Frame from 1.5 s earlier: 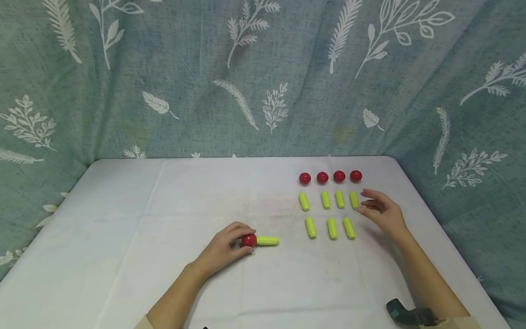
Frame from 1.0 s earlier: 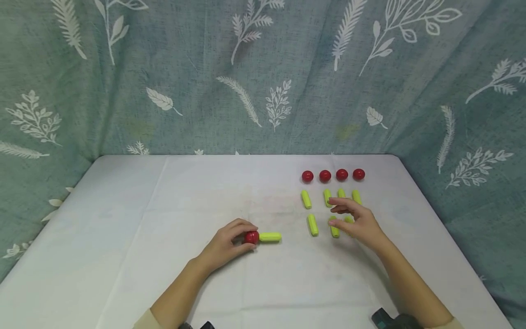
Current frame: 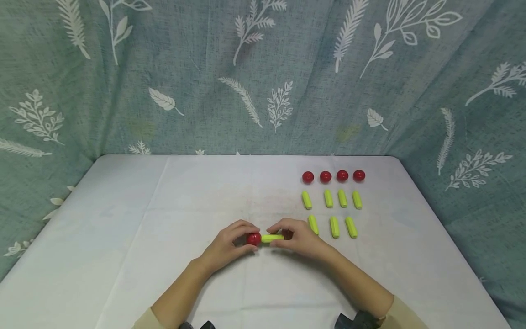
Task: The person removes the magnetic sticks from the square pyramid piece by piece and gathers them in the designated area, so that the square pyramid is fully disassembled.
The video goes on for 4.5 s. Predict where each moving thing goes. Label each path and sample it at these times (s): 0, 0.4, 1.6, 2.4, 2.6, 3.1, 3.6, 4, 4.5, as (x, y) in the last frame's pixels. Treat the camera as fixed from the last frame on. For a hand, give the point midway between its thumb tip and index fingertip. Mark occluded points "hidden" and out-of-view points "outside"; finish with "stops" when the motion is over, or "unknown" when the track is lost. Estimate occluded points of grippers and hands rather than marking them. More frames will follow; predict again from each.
red magnetic ball: (254, 239) (255, 239) (250, 233) (270, 219) (273, 214) (276, 196) (280, 188) (286, 182) (292, 179)
yellow-green magnetic stick: (272, 239) (273, 240) (279, 258) (321, 246) (338, 241) (370, 227) (368, 226) stops
left hand: (248, 241) (249, 241) (245, 234) (265, 219) (268, 214) (269, 196) (274, 185) (277, 180) (283, 175)
right hand: (259, 238) (259, 241) (264, 262) (306, 249) (322, 243) (353, 227) (351, 227) stops

